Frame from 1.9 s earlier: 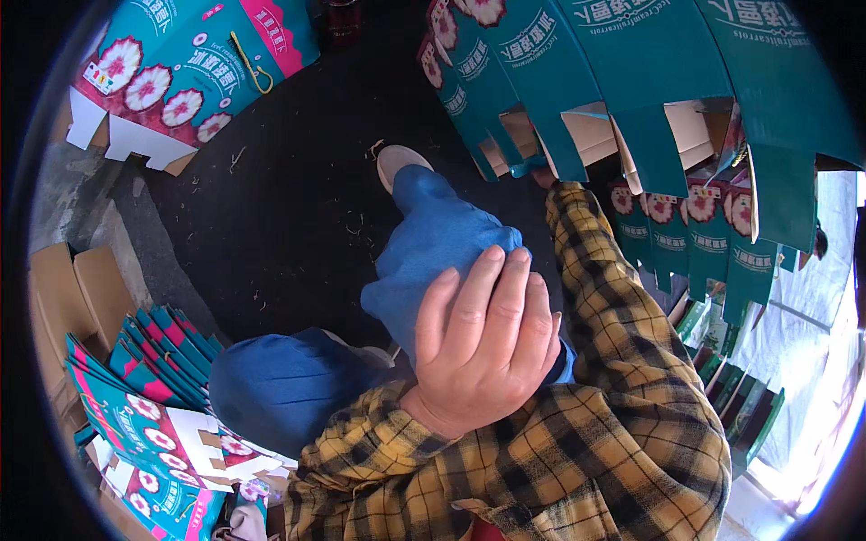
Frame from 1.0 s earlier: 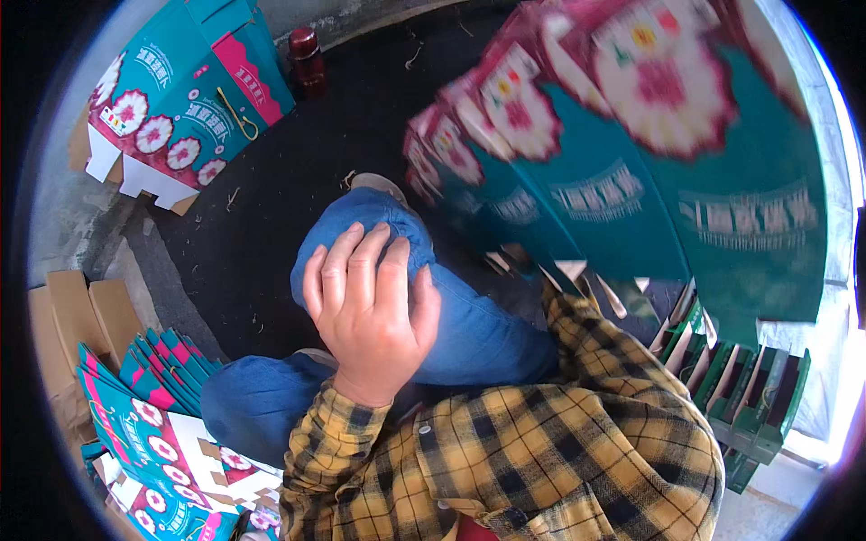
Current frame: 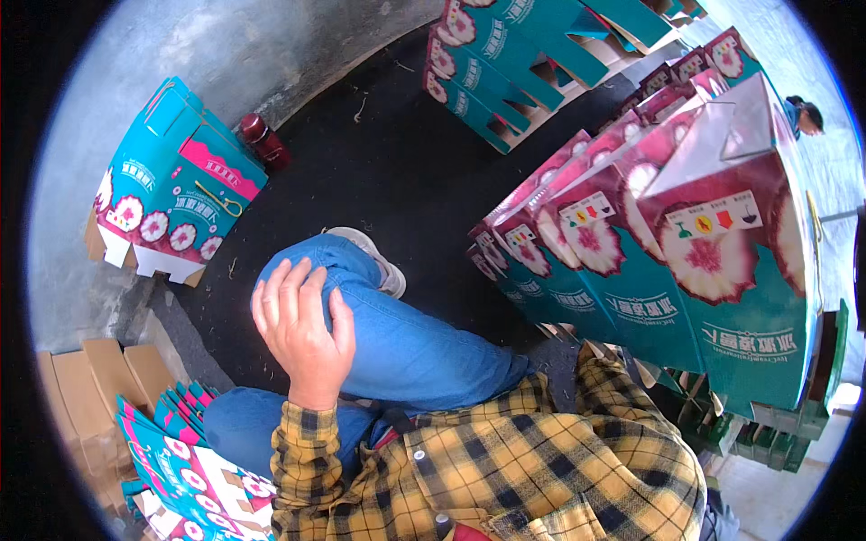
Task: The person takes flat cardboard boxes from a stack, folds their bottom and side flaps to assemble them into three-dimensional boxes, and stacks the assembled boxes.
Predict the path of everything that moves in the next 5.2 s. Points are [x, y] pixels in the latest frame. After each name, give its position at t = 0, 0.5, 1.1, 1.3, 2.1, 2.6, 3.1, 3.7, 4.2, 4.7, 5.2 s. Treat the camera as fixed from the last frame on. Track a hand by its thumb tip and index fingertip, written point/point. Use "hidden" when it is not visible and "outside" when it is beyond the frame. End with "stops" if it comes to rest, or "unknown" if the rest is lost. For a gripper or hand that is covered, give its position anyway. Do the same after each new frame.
stack of nested teal boxes: [625, 264] [623, 258] [635, 253] [632, 248] [621, 245] [647, 236] [617, 238] stops
small folding stool: hidden hidden hidden hidden hidden hidden hidden [393, 369] [397, 376] [402, 379] [394, 387]
left hand: [331, 290]/[320, 268] [334, 295]/[322, 273] [339, 291]/[326, 268] [341, 297]/[328, 274] [374, 320]/[365, 300] [373, 323]/[362, 303] [376, 335]/[369, 317] [410, 400]/[411, 392] [422, 382]/[425, 380] [429, 375]/[430, 371] [376, 372]/[364, 361]
right hand: [567, 330]/[556, 333] [506, 312]/[502, 317] [513, 290]/[515, 281] [523, 284]/[527, 289] [552, 256]/[553, 265] [569, 242]/[576, 251] [464, 334]/[467, 330] unknown

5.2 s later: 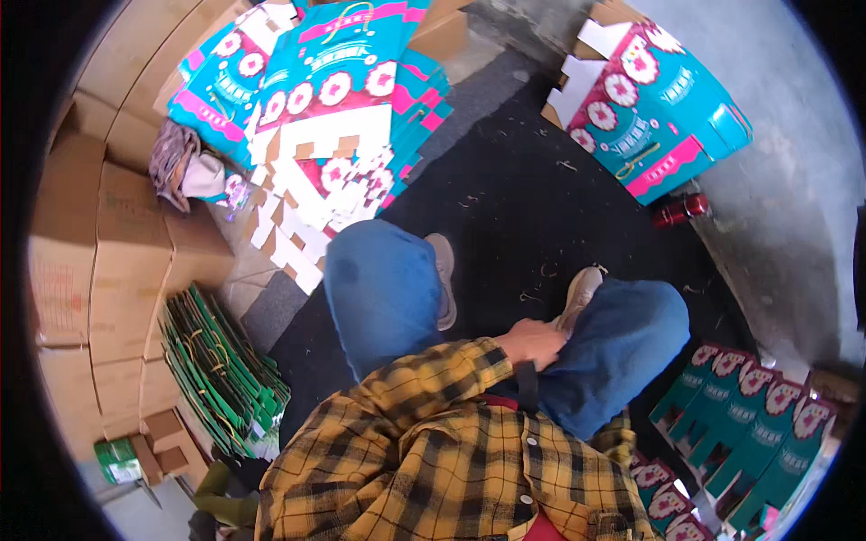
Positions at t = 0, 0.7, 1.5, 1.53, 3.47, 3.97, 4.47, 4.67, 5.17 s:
teal and pink gift box: [332, 84] [332, 84] [332, 80] [326, 89] [566, 219] [565, 191] [553, 192] [567, 182] [570, 210]
left hand: [540, 357]/[545, 342] [541, 120]/[539, 104] [471, 92]/[466, 72] [447, 86]/[441, 66] [528, 205]/[517, 198] [527, 158]/[516, 163] [512, 201]/[518, 157] [489, 236]/[512, 191] [540, 286]/[561, 242]

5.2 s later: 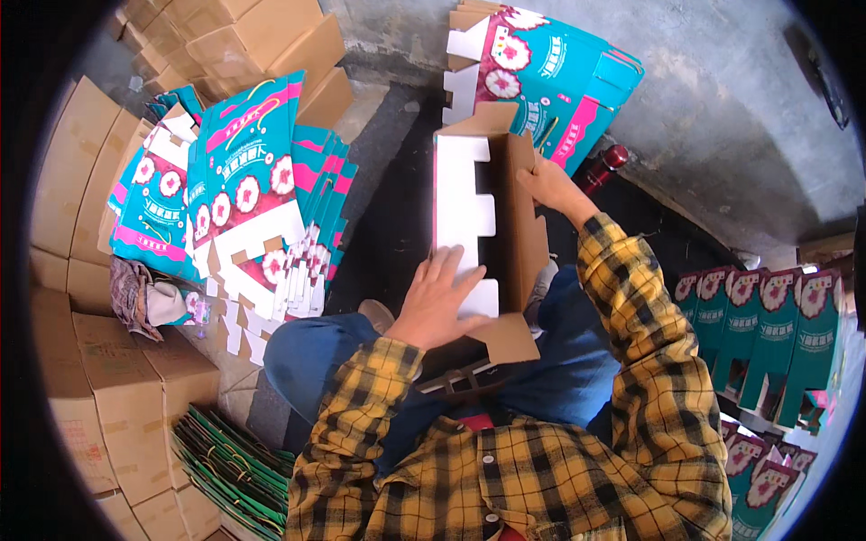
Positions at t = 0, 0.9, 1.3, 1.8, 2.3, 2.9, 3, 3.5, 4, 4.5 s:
teal and pink gift box: [484, 230] [480, 220] [449, 238] [434, 243] [444, 244] [450, 273] [462, 289] [443, 200] [470, 267] [464, 268]
left hand: [480, 310]/[484, 265] [522, 302]/[513, 269] [426, 327]/[435, 302] [425, 296]/[409, 269] [452, 306]/[435, 278] [356, 295]/[378, 287] [365, 303]/[384, 299] [351, 281]/[362, 263] [377, 288]/[389, 295] [396, 291]/[406, 294]
right hand: [520, 169]/[521, 147] [519, 169]/[515, 157] [544, 133]/[521, 156] [500, 242]/[478, 198] [500, 253]/[483, 224] [526, 161]/[512, 193] [511, 180]/[509, 213] [566, 146]/[545, 159] [527, 191]/[522, 218] [498, 210]/[518, 214]

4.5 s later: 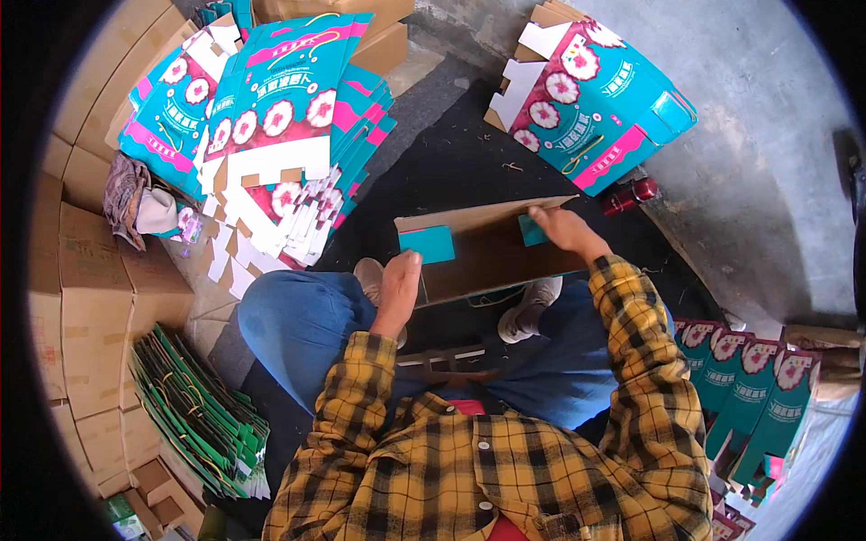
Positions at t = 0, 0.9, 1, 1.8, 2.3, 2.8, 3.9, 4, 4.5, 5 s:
teal and pink gift box: [484, 250] [482, 253] [483, 254] [485, 255] [492, 254] [510, 249] [613, 316] [606, 316] [625, 326] [634, 329]
left hand: [414, 254]/[420, 260] [394, 254]/[402, 251] [416, 262]/[405, 252] [428, 275]/[414, 258] [430, 260]/[413, 259] [451, 262]/[436, 250] [580, 297]/[581, 317] [574, 286]/[576, 305] [505, 281]/[499, 290] [448, 266]/[450, 253]
right hand: [531, 205]/[545, 214] [541, 241]/[559, 212] [541, 240]/[561, 213] [547, 264]/[546, 244] [542, 230]/[564, 200] [567, 231]/[585, 219] [623, 349]/[638, 353] [589, 326]/[606, 322] [586, 325]/[614, 314] [613, 325]/[615, 321]

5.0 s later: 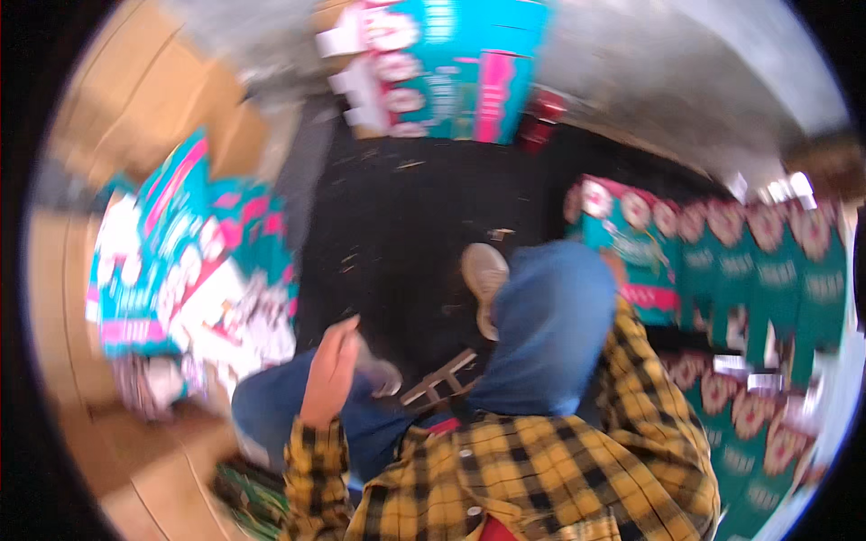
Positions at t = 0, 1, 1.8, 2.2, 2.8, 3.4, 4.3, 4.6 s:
teal and pink gift box: [183, 250] [193, 264] [238, 239] [267, 261] [368, 281] [382, 266] [389, 234] [387, 233]
left hand: [352, 338]/[353, 320] [262, 253]/[243, 242] [186, 311]/[165, 292] [285, 349]/[248, 293] [359, 326]/[336, 280] [339, 295]/[309, 255] [383, 338]/[368, 282] [391, 341]/[380, 289]
right hand: [598, 255]/[599, 249] [233, 251]/[238, 233] [283, 103]/[280, 114] [388, 85]/[368, 84] [421, 96]/[400, 128] [399, 183]/[386, 158] [424, 123]/[411, 101] [413, 119]/[396, 98]

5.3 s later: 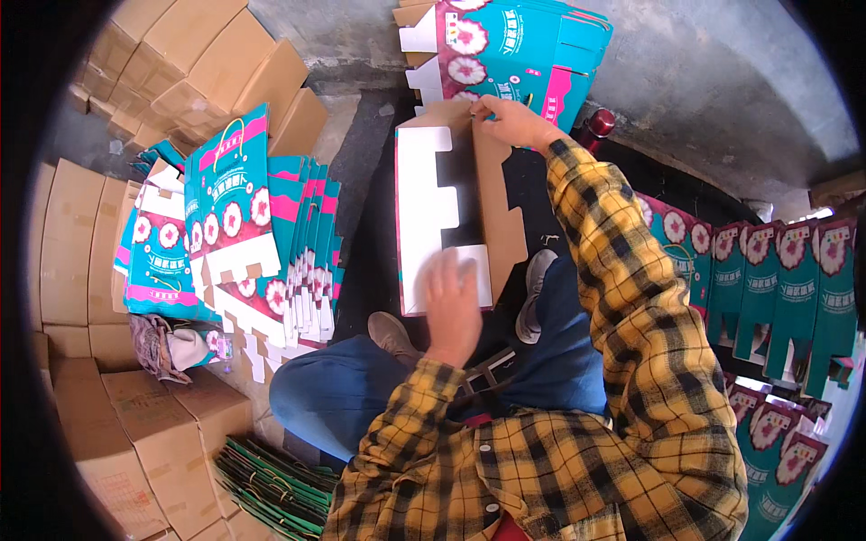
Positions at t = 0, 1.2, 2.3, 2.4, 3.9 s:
teal and pink gift box: [457, 210] [417, 238] [458, 272] [464, 269] [443, 257]
left hand: [467, 283]/[467, 252] [430, 294]/[403, 268] [363, 295]/[382, 286] [366, 295]/[385, 287] [397, 293]/[385, 290]
right hand: [481, 119]/[473, 107] [474, 225]/[440, 200] [497, 158]/[503, 183] [501, 161]/[505, 185] [468, 180]/[490, 190]

